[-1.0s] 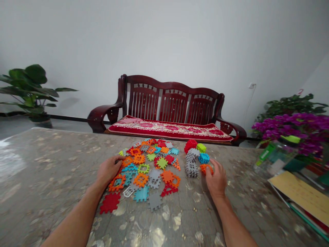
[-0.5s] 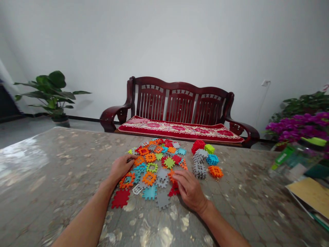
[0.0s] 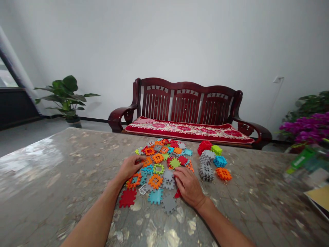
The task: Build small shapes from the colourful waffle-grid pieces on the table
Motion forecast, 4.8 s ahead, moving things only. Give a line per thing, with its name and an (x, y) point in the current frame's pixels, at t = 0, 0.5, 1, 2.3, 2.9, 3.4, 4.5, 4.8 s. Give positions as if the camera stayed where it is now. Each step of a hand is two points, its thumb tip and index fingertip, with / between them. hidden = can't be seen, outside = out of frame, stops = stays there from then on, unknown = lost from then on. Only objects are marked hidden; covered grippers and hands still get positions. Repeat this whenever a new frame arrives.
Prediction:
orange waffle piece: (147, 162) (147, 163) (161, 160) (180, 174) (226, 164) (223, 172) stops
left hand: (142, 165)/(145, 160) (143, 164)/(144, 159) (158, 161)/(156, 156) (178, 174)/(173, 181) (137, 151)/(138, 150) (130, 155)/(131, 154) (139, 158)/(140, 157) (142, 159)/(142, 158)
right hand: (178, 178)/(172, 174) (181, 178)/(173, 176) (182, 175)/(176, 169) (182, 179)/(179, 165) (227, 171)/(221, 156) (229, 177)/(221, 164) (190, 170)/(183, 164) (182, 174)/(177, 168)

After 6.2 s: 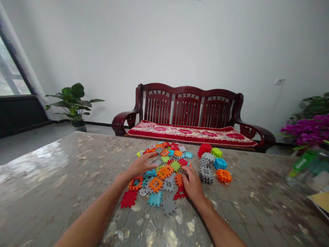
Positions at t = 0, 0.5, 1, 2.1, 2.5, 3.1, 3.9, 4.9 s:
orange waffle piece: (164, 172) (164, 172) (164, 173) (206, 162) (224, 173) stops
left hand: (156, 164)/(156, 154) (130, 165)/(131, 161) (130, 165)/(132, 161) (131, 164)/(132, 161) (131, 164)/(132, 161) (131, 164)/(132, 161) (141, 166)/(142, 158) (137, 164)/(139, 159)
right hand: (184, 175)/(180, 169) (178, 178)/(174, 170) (168, 177)/(166, 168) (211, 169)/(207, 156) (230, 179)/(229, 166) (229, 178)/(228, 166) (185, 185)/(179, 176) (171, 168)/(166, 161)

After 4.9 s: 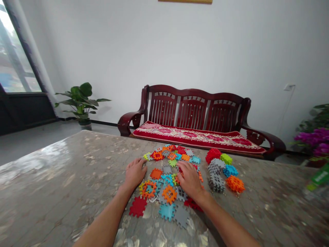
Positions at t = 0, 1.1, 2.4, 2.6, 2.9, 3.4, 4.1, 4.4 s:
orange waffle piece: hidden hidden (161, 150) (169, 152) (174, 169) (173, 171) (181, 174) (180, 174)
right hand: (180, 172)/(175, 165) (164, 150)/(161, 146) (165, 153)/(161, 152) (173, 156)/(167, 155) (188, 171)/(179, 163) (175, 176)/(170, 164) (183, 177)/(183, 164) (181, 178)/(183, 164)

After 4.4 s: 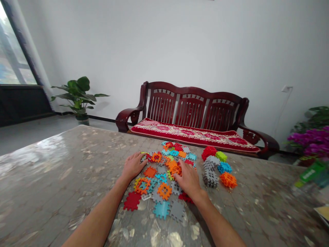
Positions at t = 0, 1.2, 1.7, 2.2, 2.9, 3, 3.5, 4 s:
orange waffle piece: (176, 169) (222, 168) (227, 173) (230, 177) stops
right hand: (177, 173)/(179, 160) (221, 171)/(225, 158) unknown

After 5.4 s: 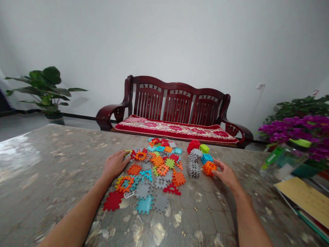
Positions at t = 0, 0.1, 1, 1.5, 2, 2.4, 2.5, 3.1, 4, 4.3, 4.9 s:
light blue solid square piece: (145, 204) (145, 204) (145, 204) (145, 204) (142, 204) (144, 189) (145, 185) (147, 167) stops
left hand: (129, 157)/(129, 152) (129, 157)/(130, 153) (127, 158)/(131, 155) (129, 159)/(130, 149) (138, 223)/(153, 180) (146, 192)/(156, 183) unknown
right hand: (214, 170)/(212, 160) (214, 166)/(213, 158) (169, 179)/(163, 172) (160, 225)/(157, 180) (158, 192)/(156, 183) (169, 171)/(165, 172) (171, 168)/(167, 167) (171, 174)/(166, 167) (166, 178)/(164, 167) stops

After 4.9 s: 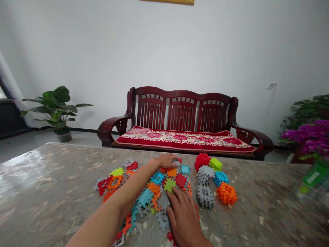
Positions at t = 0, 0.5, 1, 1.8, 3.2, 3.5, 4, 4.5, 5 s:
orange open square frame: (121, 221) (121, 221) (121, 221) (123, 212) (150, 186) (152, 184) stops
light blue solid square piece: (145, 198) (145, 198) (145, 198) (145, 198) (145, 198) (143, 232) hidden hidden hidden
small white window piece: (118, 241) (118, 241) (118, 241) (118, 241) (118, 241) outside outside outside outside
left hand: (177, 166)/(179, 162) (145, 164)/(149, 160) (110, 178)/(113, 172) (116, 177)/(118, 170) unknown
right hand: (170, 207)/(167, 193) (171, 213)/(169, 194) (164, 211)/(164, 193) (125, 219)/(123, 212) (157, 188)/(155, 186) (134, 244)/(136, 219) (136, 232)/(134, 228) (172, 188)/(168, 176) (166, 202)/(157, 194)

